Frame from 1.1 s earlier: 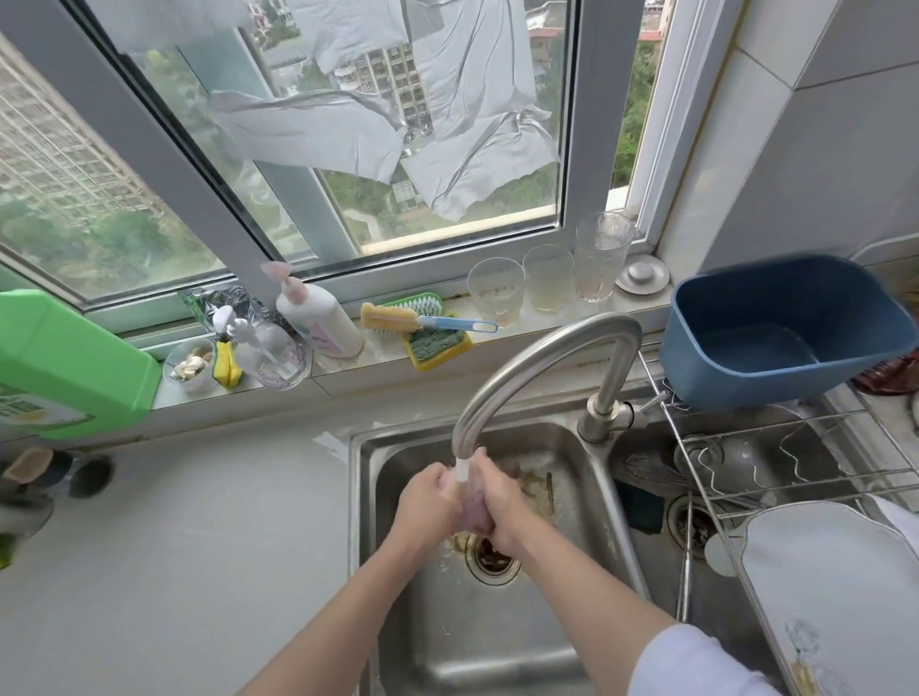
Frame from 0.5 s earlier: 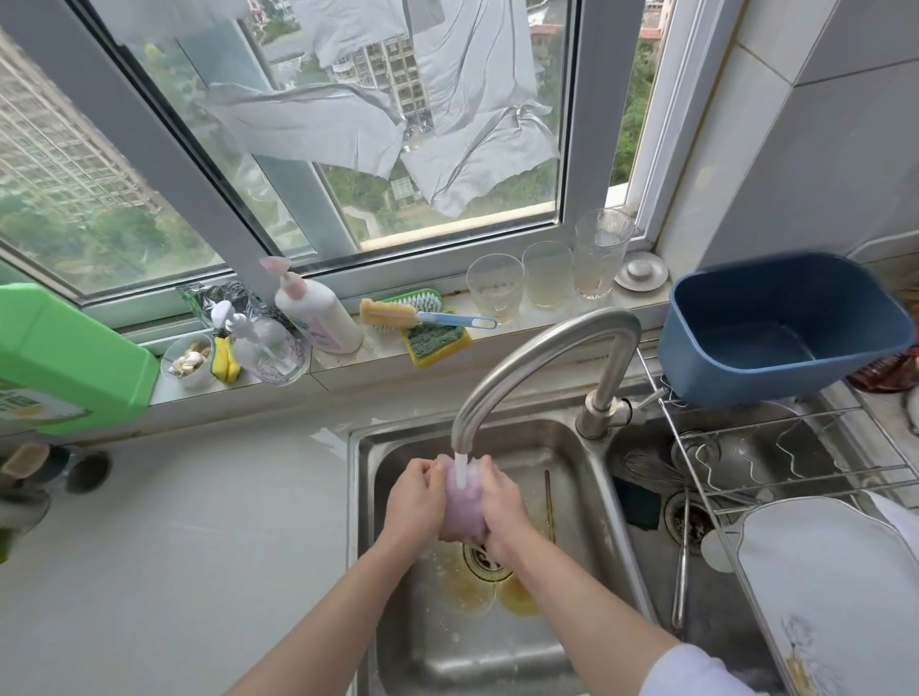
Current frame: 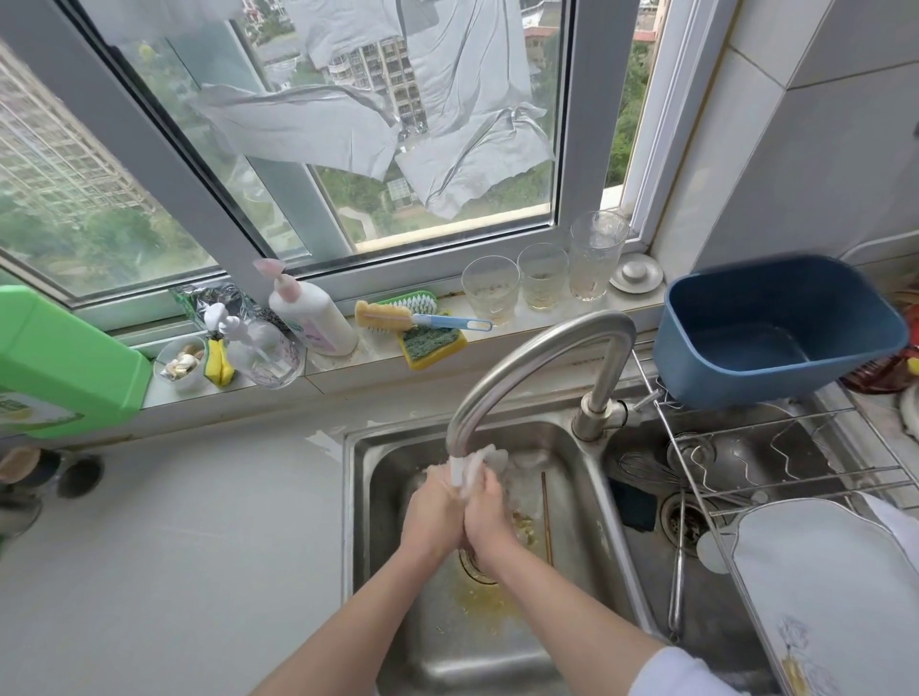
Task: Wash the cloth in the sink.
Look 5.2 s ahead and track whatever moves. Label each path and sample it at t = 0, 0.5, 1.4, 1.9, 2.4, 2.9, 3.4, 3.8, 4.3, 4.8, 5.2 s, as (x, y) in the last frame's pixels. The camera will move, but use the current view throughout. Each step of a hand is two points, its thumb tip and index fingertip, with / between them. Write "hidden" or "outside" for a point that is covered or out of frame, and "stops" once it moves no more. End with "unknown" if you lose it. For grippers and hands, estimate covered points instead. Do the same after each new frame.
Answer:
pink cloth: (471, 481) (461, 499) (466, 520) (471, 506) (467, 502) (479, 530) (482, 540) (485, 545) (489, 551) (494, 558) (506, 587)
left hand: (474, 488)/(471, 495) (444, 472)/(441, 471) (459, 483)/(476, 498) (471, 512)/(479, 522) (459, 490)/(464, 484) (455, 509)/(473, 516) (463, 530)/(471, 490) (470, 496)/(482, 532) (469, 494)/(484, 530) (507, 564)/(486, 518) (465, 530)/(491, 519)
right hand: (468, 465)/(453, 471) (468, 463)/(457, 487) (473, 473)/(457, 489) (458, 480)/(451, 505) (635, 412)/(634, 408) (628, 416)/(632, 391) (489, 530)/(475, 523) (487, 497)/(470, 528) (491, 491)/(485, 525) (530, 520)/(509, 537) (511, 576)/(501, 554)

